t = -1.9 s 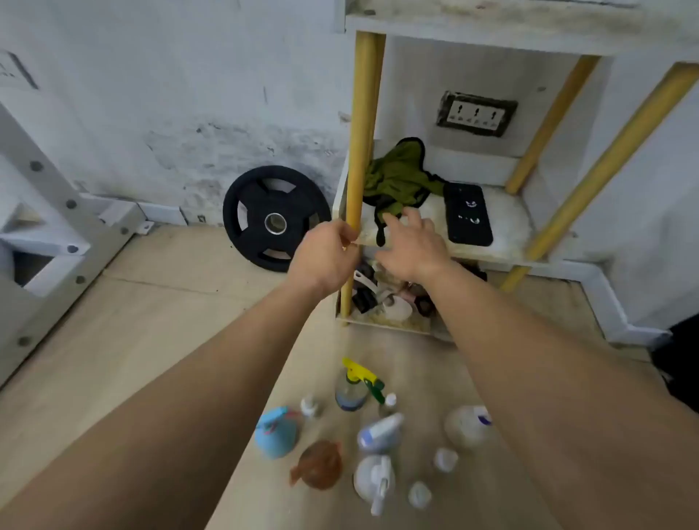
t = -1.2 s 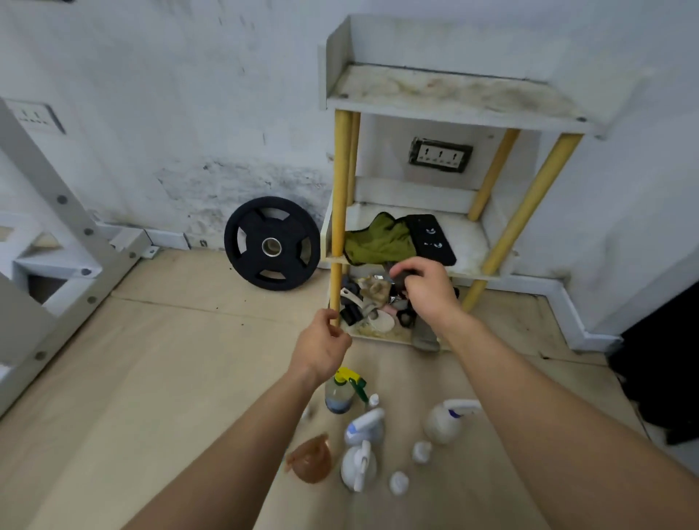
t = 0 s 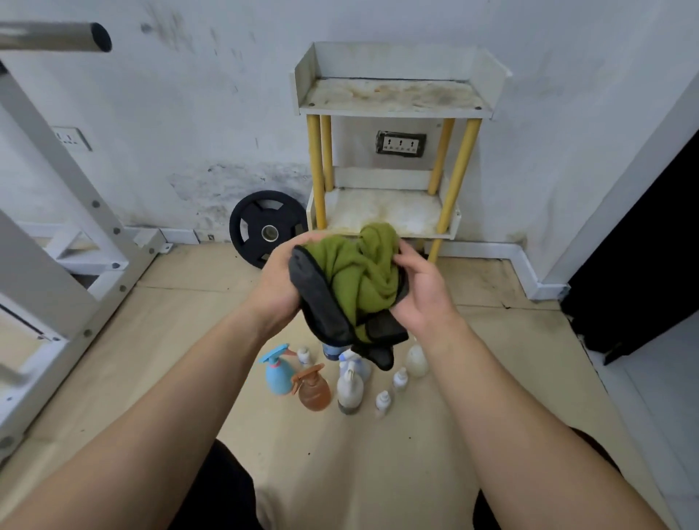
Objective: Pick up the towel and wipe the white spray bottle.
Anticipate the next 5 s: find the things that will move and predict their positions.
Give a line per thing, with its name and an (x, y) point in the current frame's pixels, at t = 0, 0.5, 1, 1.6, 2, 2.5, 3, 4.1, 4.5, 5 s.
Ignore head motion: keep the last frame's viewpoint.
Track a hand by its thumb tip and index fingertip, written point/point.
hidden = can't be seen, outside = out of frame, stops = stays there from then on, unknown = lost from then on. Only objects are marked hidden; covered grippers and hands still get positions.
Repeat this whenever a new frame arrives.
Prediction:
green and gray towel: (349, 284) (355, 394) (363, 455) (377, 453) (367, 453) (365, 454) (380, 460) (396, 327) (387, 326) (402, 322)
black phone: (387, 327) (394, 347) (394, 347) (394, 347) (394, 347) (394, 347) (394, 347) hidden hidden hidden
white spray bottle with teal label: (349, 390) (349, 390) (349, 390) (349, 390) (349, 390) (349, 383) (342, 390) (369, 364) (370, 383) (361, 346)
left hand: (305, 267)/(314, 249) (330, 382)/(342, 388) (361, 432)/(361, 433) (362, 451)/(367, 446) (361, 401)/(340, 390) (352, 374)/(347, 369) (335, 364)/(333, 370) (372, 319)/(377, 320) (387, 334)/(374, 353) (351, 300)/(356, 311)
right hand: (388, 259)/(374, 235) (369, 359)/(350, 367) (353, 445)/(353, 436) (369, 454)/(397, 445) (359, 474)/(392, 440) (370, 466)/(389, 441) (383, 453)/(377, 461) (398, 304)/(393, 291) (366, 324)/(367, 301) (406, 285)/(405, 288)

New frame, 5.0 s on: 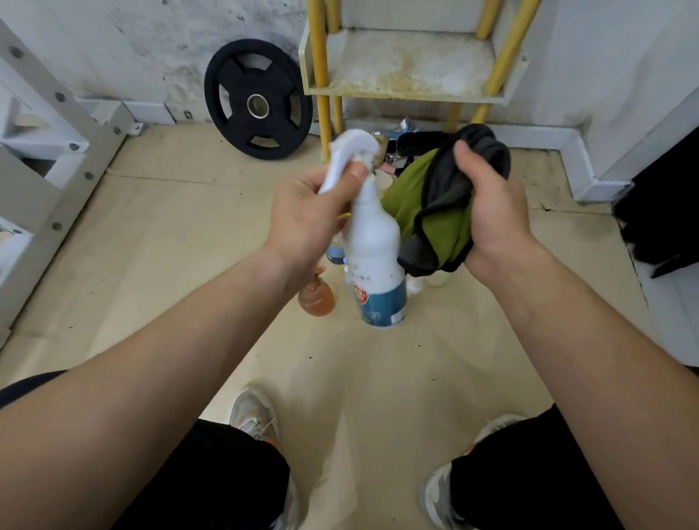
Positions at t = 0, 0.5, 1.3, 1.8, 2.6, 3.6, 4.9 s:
green and gray towel: (439, 205) (373, 226) (368, 237) (390, 264) (387, 268) (387, 239) (387, 277)
white spray bottle with teal label: (372, 243) (342, 196) (338, 206) (347, 222) (349, 221) (356, 231) (338, 222)
left hand: (361, 170)/(367, 190) (324, 150)/(339, 158) (315, 174)/(330, 183) (294, 153)/(309, 160) (310, 141)/(317, 157) (336, 160)/(346, 176) (320, 145)/(314, 157)
right hand: (450, 148)/(444, 157) (365, 200)/(370, 166) (359, 224)/(369, 189) (363, 287)/(385, 206) (357, 291)/(372, 208) (344, 233)/(372, 174) (357, 260)/(365, 218)

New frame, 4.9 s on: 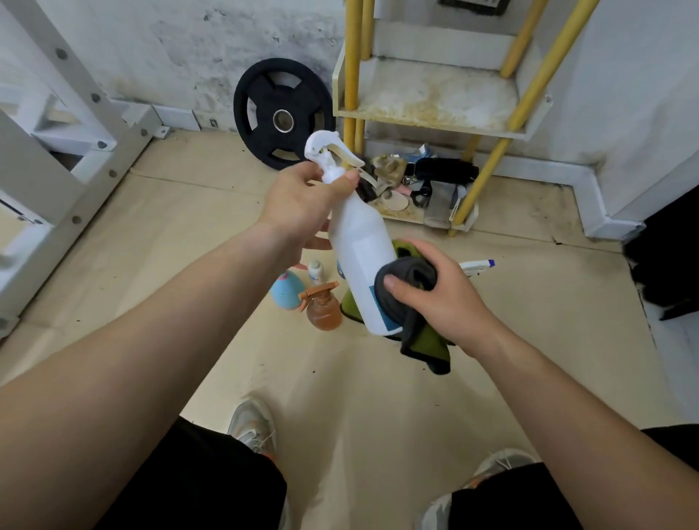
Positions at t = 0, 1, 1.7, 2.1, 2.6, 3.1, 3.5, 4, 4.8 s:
green and gray towel: (408, 301) (434, 327) (389, 254) (402, 277) (420, 284) (416, 265) (394, 265) (407, 251) (446, 256)
white spray bottle with teal label: (362, 243) (378, 244) (374, 243) (391, 240) (386, 239) (382, 257) (370, 223) (378, 277) (384, 293)
left hand: (355, 169)/(347, 179) (368, 163)/(374, 182) (381, 198)/(364, 210) (412, 190)/(390, 196) (381, 182)/(396, 189) (391, 206)/(396, 211) (361, 168)/(363, 180) (389, 208)/(401, 220) (407, 241)/(416, 257)
right hand: (380, 282)/(391, 241) (414, 303)/(383, 265) (361, 277)/(389, 204) (364, 286)/(413, 209) (383, 258)/(402, 208) (376, 227)/(409, 196) (364, 298)/(405, 215) (389, 217)/(405, 182) (416, 214)/(426, 188)

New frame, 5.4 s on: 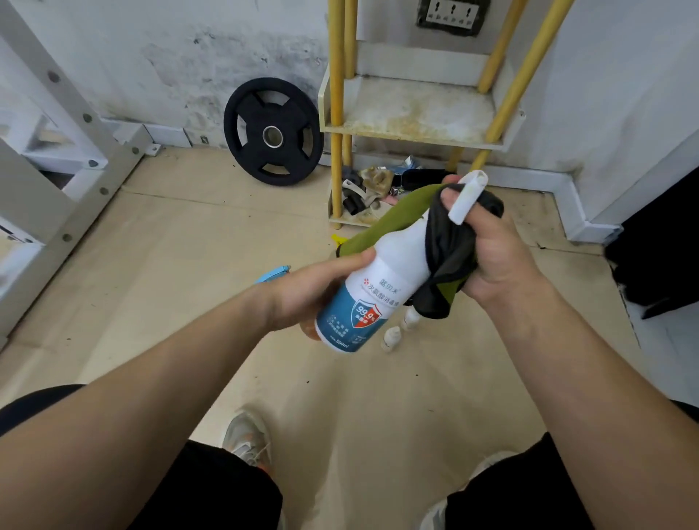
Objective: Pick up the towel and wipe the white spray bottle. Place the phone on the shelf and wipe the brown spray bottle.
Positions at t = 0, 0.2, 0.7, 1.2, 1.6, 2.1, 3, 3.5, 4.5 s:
green and gray towel: (442, 246) (451, 241) (433, 240) (407, 254) (369, 267) (304, 332) (269, 394) (285, 395) (338, 363)
white spray bottle with teal label: (388, 273) (396, 268) (390, 247) (377, 226) (328, 200) (247, 249) (203, 337) (208, 344) (208, 344)
left hand: (382, 263)/(380, 290) (391, 276)/(385, 295) (408, 264)/(385, 256) (373, 241)/(367, 227) (339, 224)/(332, 203) (277, 267)/(231, 248) (223, 344)/(190, 341) (237, 353)/(220, 372) (351, 352)/(349, 347)
right hand: (440, 196)/(443, 187) (446, 180)/(434, 187) (423, 192)/(425, 193) (410, 199)/(420, 195) (344, 264)/(356, 220) (279, 289)/(288, 266) (258, 366)/(263, 364) (277, 365)/(282, 363) (400, 292)/(389, 278)

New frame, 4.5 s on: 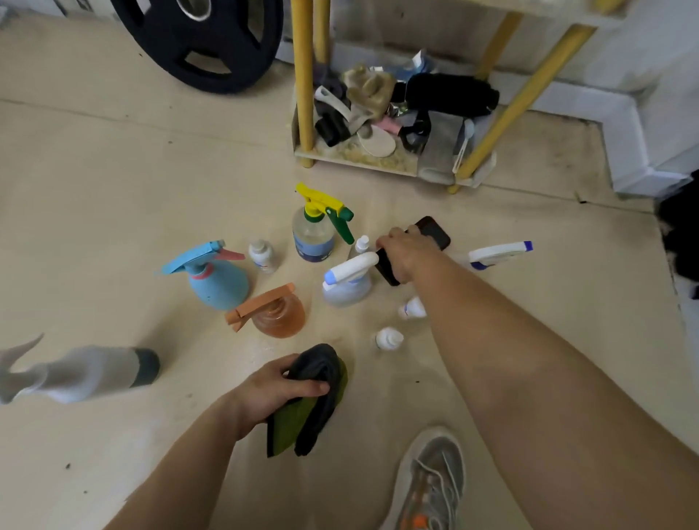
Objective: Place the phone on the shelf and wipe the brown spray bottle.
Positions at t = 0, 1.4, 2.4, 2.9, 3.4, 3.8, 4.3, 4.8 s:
green and gray towel: (309, 399) (299, 420) (298, 400) (310, 441) (308, 405) (305, 384) (351, 482) hidden
black phone: (417, 247) outside outside stops
brown translucent spray bottle: (274, 313) (274, 313) (274, 313) (274, 313) (276, 314) (276, 315) (238, 331) (174, 358)
left hand: (330, 390)/(325, 363) (331, 433)/(332, 370) (319, 365)/(311, 328) (273, 421)/(294, 413) (262, 313)/(248, 299) (262, 311)/(255, 309) (196, 319)/(182, 314) unknown
right hand: (400, 270)/(383, 246) outside (427, 197)/(425, 198) (283, 411)/(299, 384) (304, 388)/(338, 361) (286, 404)/(303, 361) (321, 446)/(332, 423) unknown

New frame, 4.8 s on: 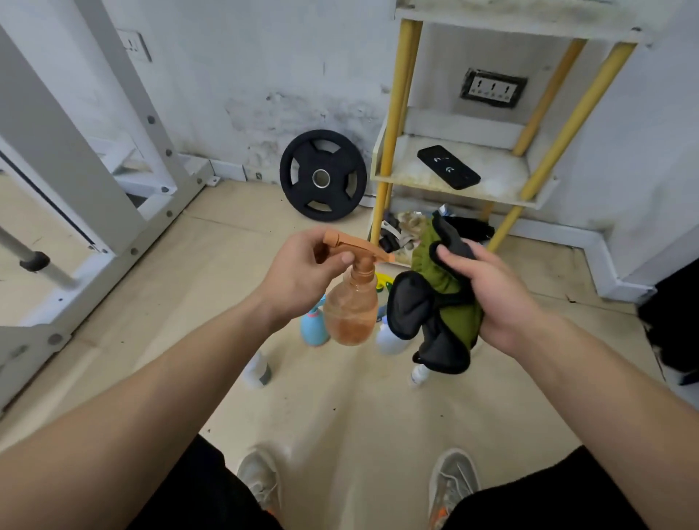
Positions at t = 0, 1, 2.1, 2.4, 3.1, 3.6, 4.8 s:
green and gray towel: (439, 301) (387, 285) (423, 269) (413, 264) (384, 299) (368, 282) (393, 313)
brown translucent spray bottle: (352, 301) (334, 311) (337, 236) (336, 243) (348, 261) (344, 262) (351, 262)
left hand: (345, 258)/(356, 257) (344, 263)/(352, 256) (282, 168)/(299, 174) (281, 180)/(302, 182) (313, 198)/(321, 202) (317, 206)/(323, 210) (312, 200)/(323, 205)
right hand: (437, 249)/(428, 244) (371, 267)/(375, 244) (444, 217)/(414, 224) (425, 213)/(412, 217) (373, 267)/(376, 260) (352, 290)/(374, 247) (367, 284)/(383, 267)

